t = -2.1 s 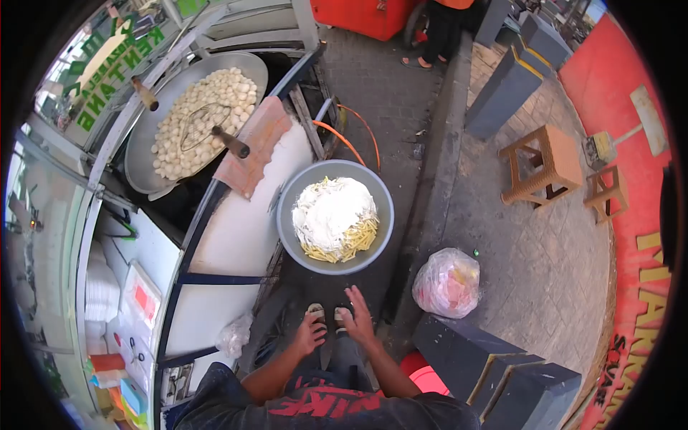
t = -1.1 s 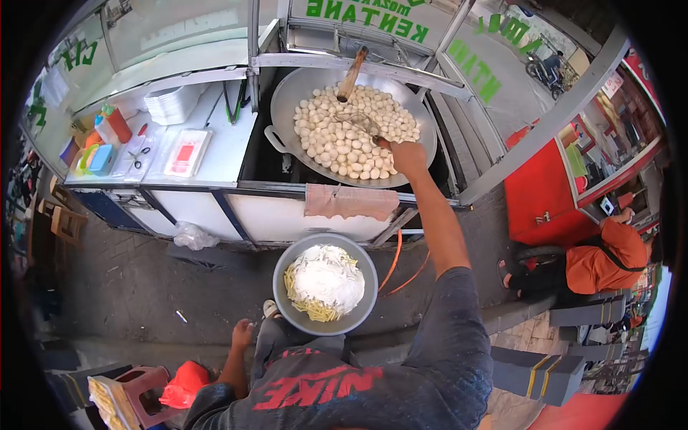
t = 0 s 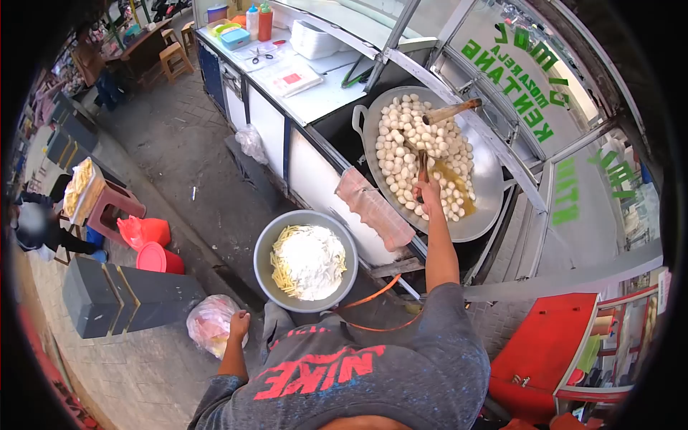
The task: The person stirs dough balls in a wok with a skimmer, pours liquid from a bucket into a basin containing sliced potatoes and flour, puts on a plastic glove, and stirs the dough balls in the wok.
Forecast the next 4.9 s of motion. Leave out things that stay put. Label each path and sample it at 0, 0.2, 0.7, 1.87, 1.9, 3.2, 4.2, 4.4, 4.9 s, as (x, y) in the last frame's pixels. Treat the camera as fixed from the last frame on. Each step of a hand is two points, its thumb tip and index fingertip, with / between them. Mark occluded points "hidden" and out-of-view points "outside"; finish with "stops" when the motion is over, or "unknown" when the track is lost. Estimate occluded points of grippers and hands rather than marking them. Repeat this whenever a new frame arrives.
wire skimmer with wooden handle: (423, 159) (426, 167) (473, 198) (424, 181) (426, 185) (424, 166) (426, 174) (421, 159) (437, 198)
left hand: (248, 315)/(245, 311) (256, 297)/(255, 297) (250, 319)/(250, 326) (263, 292)/(257, 288) (264, 295)/(259, 291) (264, 302)/(261, 301) (259, 325)/(257, 325) (262, 310)/(259, 308) (264, 306)/(263, 306)
right hand: (416, 184)/(418, 178) (419, 208)/(423, 196) (478, 255)/(484, 229) (425, 240)/(438, 215) (428, 245)/(441, 220) (419, 216)/(428, 198) (415, 188)/(417, 186) (415, 184)/(417, 181) (441, 261)/(453, 235)

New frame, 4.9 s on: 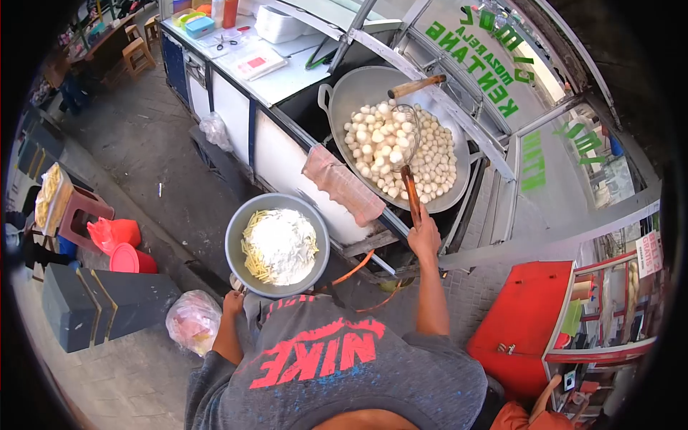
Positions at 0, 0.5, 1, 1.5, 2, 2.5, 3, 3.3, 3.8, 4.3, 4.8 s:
wire skimmer with wooden handle: (406, 169) (448, 172) (388, 131) (409, 168) (424, 167) (393, 151) (430, 172) (453, 175) (395, 133) (410, 161) (455, 176)
left hand: (241, 294)/(240, 294) (235, 309)/(236, 312) (242, 307)/(240, 307) (344, 240)/(338, 207) (400, 225)/(400, 177) (382, 215)/(379, 177) (399, 261)/(397, 251) (335, 324)/(346, 312) (343, 327)/(356, 320) (366, 334)/(366, 331) (230, 334)/(226, 341)
right hand: (416, 229)/(425, 202) (443, 205)/(450, 193) (385, 158)/(385, 153) (428, 223)/(432, 200) (411, 194)/(414, 182) (392, 182)/(392, 169) (445, 232)/(447, 203) (451, 214)/(458, 198) (383, 153)/(386, 152) (415, 222)/(423, 198) (447, 210)/(454, 199)

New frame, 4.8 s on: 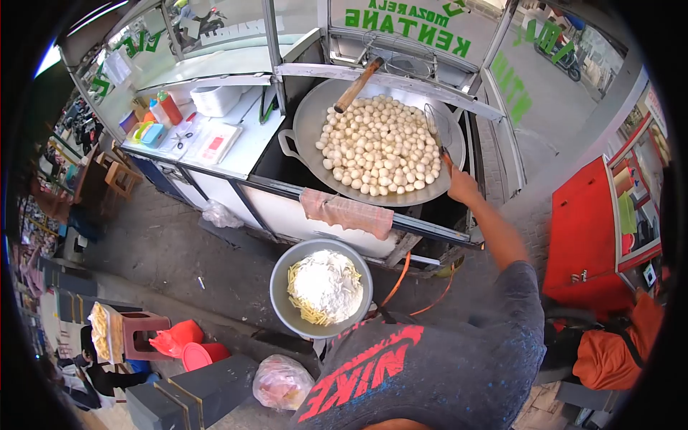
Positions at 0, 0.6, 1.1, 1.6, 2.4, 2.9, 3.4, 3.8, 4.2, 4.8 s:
wire skimmer with wooden handle: (442, 148) (363, 137) (400, 167) (418, 151) (366, 160) (438, 154) (358, 144) (354, 152) (421, 161) (364, 147)
left hand: (307, 385)/(306, 393) (326, 390)/(331, 391) (296, 338)/(297, 339) (291, 358)/(293, 360) (291, 350)/(292, 351) (285, 351)/(288, 351) (295, 377)/(299, 380) (278, 340)/(279, 338) (291, 349)/(291, 350) (295, 373)/(296, 373)
right hand: (452, 186)/(453, 171) (374, 170)/(372, 162) (441, 220)/(434, 192) (427, 181)/(429, 164) (393, 205)/(393, 181) (460, 196)/(458, 170) (361, 167)/(363, 164) (374, 194)/(371, 174) (447, 215)/(445, 184) (362, 170)/(364, 167)

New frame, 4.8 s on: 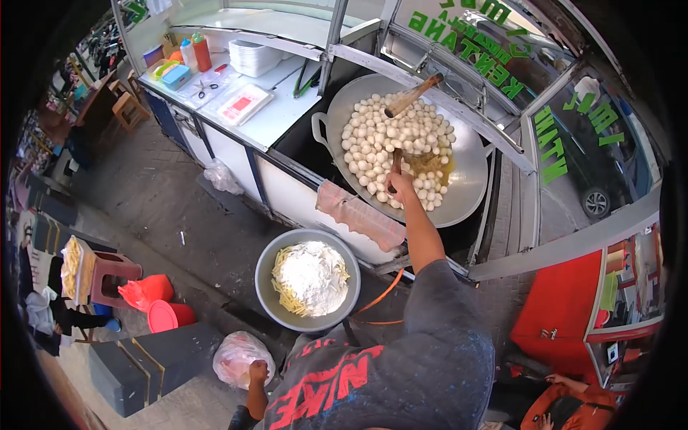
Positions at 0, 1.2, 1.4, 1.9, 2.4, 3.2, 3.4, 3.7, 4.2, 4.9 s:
wire skimmer with wooden handle: (398, 156) (458, 180) (420, 163) (403, 164) (467, 191) (397, 168) (405, 182) (426, 202) (447, 182) (413, 187)
left hand: (264, 361)/(265, 360) (279, 375)/(277, 373) (284, 380)/(283, 380) (279, 341)/(278, 339) (282, 336)/(283, 336) (278, 348)/(278, 346) (282, 344)/(282, 343) (292, 340)/(292, 338) (288, 356)/(286, 353) (292, 338)/(291, 337)
right hand: (388, 179)/(392, 176) (452, 217)/(460, 201) (407, 184)/(416, 175) (409, 208)/(409, 189) (477, 245)/(482, 219) (402, 188)/(403, 185) (413, 224)/(413, 202) (453, 260)/(454, 230) (443, 218)/(447, 201) (423, 228)/(422, 212)

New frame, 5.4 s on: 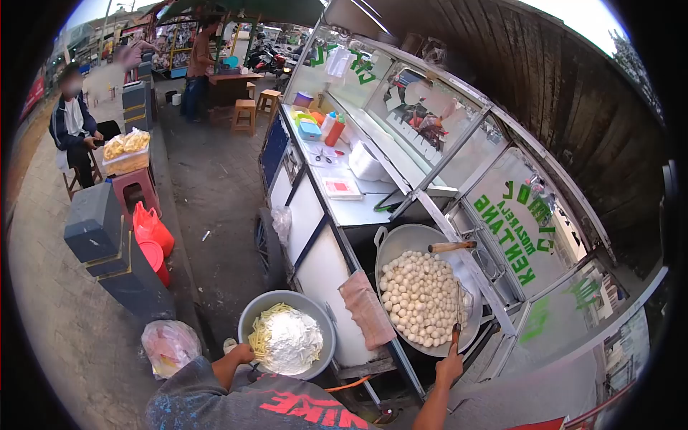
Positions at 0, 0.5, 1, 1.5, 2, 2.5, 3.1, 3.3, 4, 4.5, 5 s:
wire skimmer with wooden handle: (457, 324) (421, 300) (424, 301) (456, 333) (420, 302) (421, 282) (463, 331) (448, 323) (417, 283) (461, 330) (419, 298)
left hand: (253, 355)/(252, 354) (226, 367)/(224, 368) (241, 357)/(239, 357) (256, 355)/(256, 353) (232, 359)/(231, 357) (260, 344)/(261, 344) (241, 349)/(239, 351) (231, 351)/(230, 352) (234, 347)/(233, 345) (234, 354)/(232, 355) (222, 364)/(220, 364)
right hand: (443, 363)/(457, 346) (410, 303)/(415, 303) (411, 334)/(419, 320) (445, 369)/(458, 351) (412, 302)/(416, 304) (415, 313)/(423, 306) (453, 356)/(466, 342) (434, 341)/(446, 334) (406, 313)/(415, 304) (448, 363)/(461, 344) (408, 301)/(410, 300)

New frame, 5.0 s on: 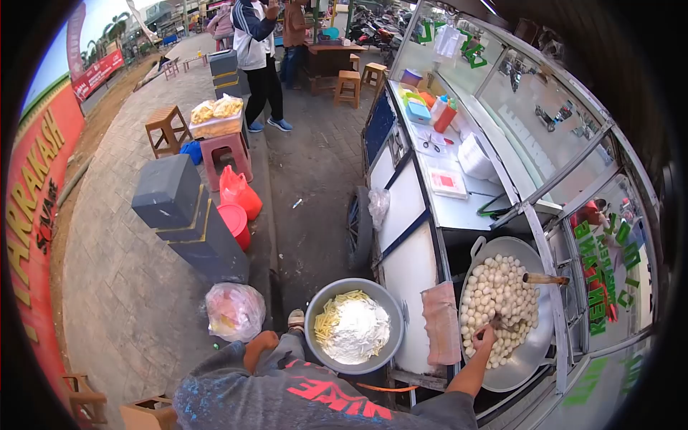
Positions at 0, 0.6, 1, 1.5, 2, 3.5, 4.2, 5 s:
wire skimmer with wooden handle: (496, 320) (503, 328) (481, 326) (483, 326) (483, 326) (483, 326) (483, 326) hidden
left hand: (279, 341)/(277, 341) (290, 328)/(290, 326) (286, 298)/(285, 293) (288, 236)/(287, 230) (277, 221)/(276, 218) (373, 127)/(379, 139) (342, 140)/(340, 141) (353, 105)/(355, 104)
right hand: (485, 327)/(487, 325) (475, 376)/(492, 361) (446, 342)/(464, 331) (377, 197)/(388, 184) (343, 182)/(349, 178) (365, 118)/(373, 115) (399, 86)/(398, 90) (438, 96)/(442, 96)

